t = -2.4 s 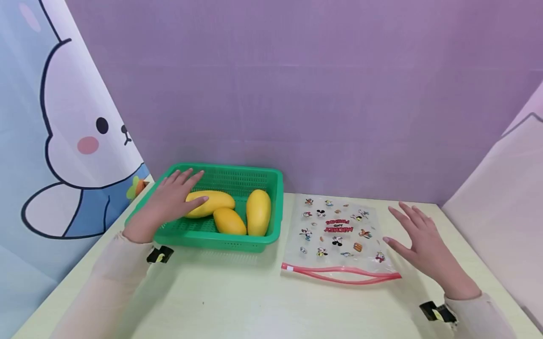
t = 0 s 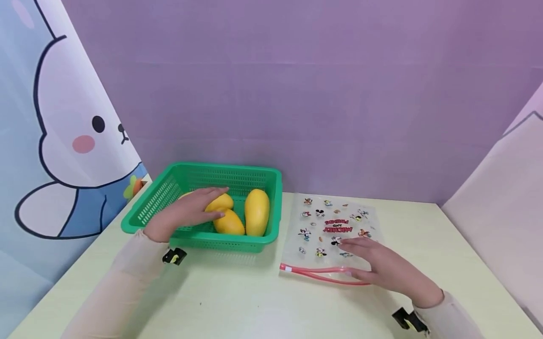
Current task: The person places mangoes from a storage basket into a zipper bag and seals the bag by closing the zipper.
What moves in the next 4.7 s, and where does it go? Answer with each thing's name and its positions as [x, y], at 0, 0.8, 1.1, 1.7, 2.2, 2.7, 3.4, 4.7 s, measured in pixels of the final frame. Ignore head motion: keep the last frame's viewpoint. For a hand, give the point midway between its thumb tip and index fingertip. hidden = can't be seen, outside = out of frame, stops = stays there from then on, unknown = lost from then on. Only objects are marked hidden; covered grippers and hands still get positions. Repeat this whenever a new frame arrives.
left hand: [224, 202] [225, 211] [227, 214] [229, 218] [229, 222] [231, 225] [230, 224] [227, 222]
right hand: [341, 261] [344, 266] [344, 268] [342, 268] [339, 268] [340, 269] [338, 274] [335, 274]

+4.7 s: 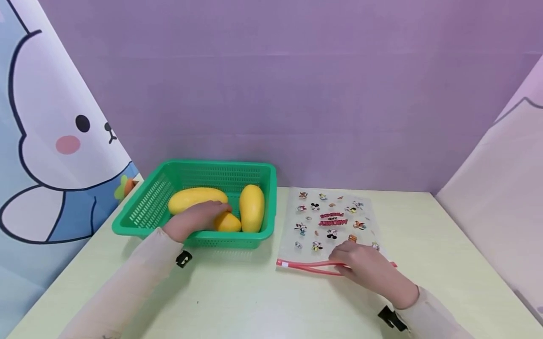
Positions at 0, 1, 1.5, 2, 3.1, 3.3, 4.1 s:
yellow mango: [225, 222] [224, 222] [224, 221] [224, 222] [220, 217] [219, 216] [215, 209]
left hand: [222, 220] [220, 221] [219, 220] [218, 221] [218, 217] [217, 217] [213, 212]
right hand: [332, 268] [332, 258] stops

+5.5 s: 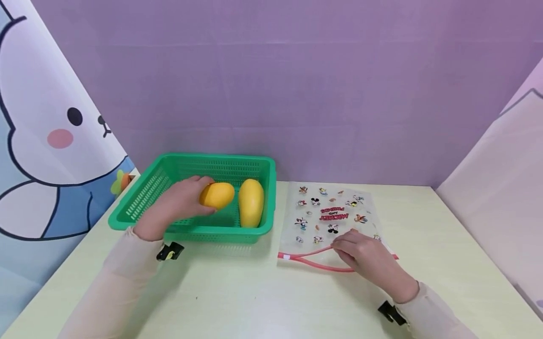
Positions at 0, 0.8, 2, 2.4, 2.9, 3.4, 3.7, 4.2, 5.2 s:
yellow mango: [216, 196] [219, 195] [223, 196] [228, 197] [231, 199] [235, 202] [238, 204] [247, 207] [263, 217]
left hand: [213, 199] [217, 197] [223, 199] [227, 200] [230, 203] [234, 205] [237, 206] [245, 209] [261, 220]

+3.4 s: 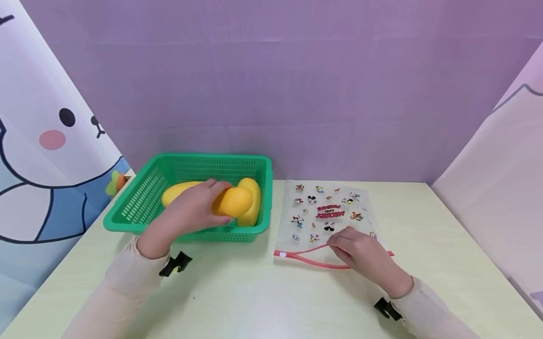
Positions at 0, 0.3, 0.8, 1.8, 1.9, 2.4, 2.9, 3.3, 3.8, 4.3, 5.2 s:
yellow mango: [231, 202] [234, 203] [243, 206] [259, 217] [260, 217] [270, 228] [275, 234] [281, 240] [287, 245] [294, 251] [311, 266]
left hand: [230, 205] [233, 205] [241, 209] [257, 219] [258, 220] [266, 229] [273, 237] [280, 243] [285, 245] [292, 253] [308, 267]

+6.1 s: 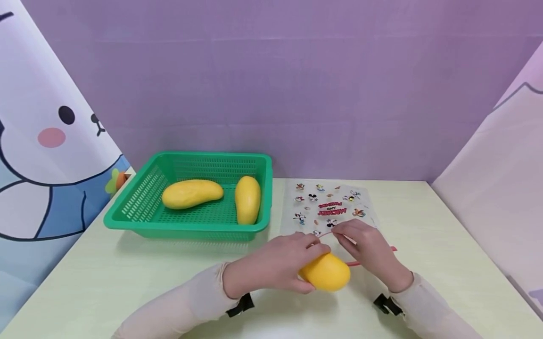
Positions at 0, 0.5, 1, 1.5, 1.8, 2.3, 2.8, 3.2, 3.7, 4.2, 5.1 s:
yellow mango: [323, 271] [330, 276] [336, 276] [340, 274] [344, 270] [344, 266] [341, 259] [337, 253] [334, 249] [333, 250] [331, 241]
left hand: [320, 271] [326, 275] [333, 274] [337, 272] [341, 269] [342, 265] [337, 259] [332, 254] [330, 250] [329, 250] [325, 242]
right hand: [332, 237] [334, 235] [338, 231] [337, 230] [338, 230] [337, 231] [338, 225] [336, 223] [336, 221] [336, 219] [331, 217]

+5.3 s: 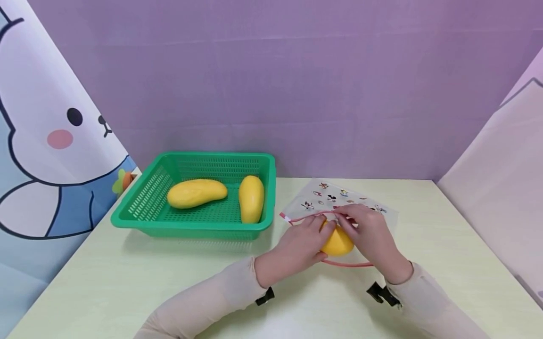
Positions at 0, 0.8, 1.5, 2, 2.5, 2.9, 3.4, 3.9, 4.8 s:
yellow mango: [334, 240] [335, 238] [335, 234] [335, 232] [334, 229] [333, 228] [333, 230] [332, 229] [326, 226]
left hand: [330, 242] [331, 241] [332, 236] [333, 233] [332, 228] [332, 228] [331, 229] [330, 229] [327, 246]

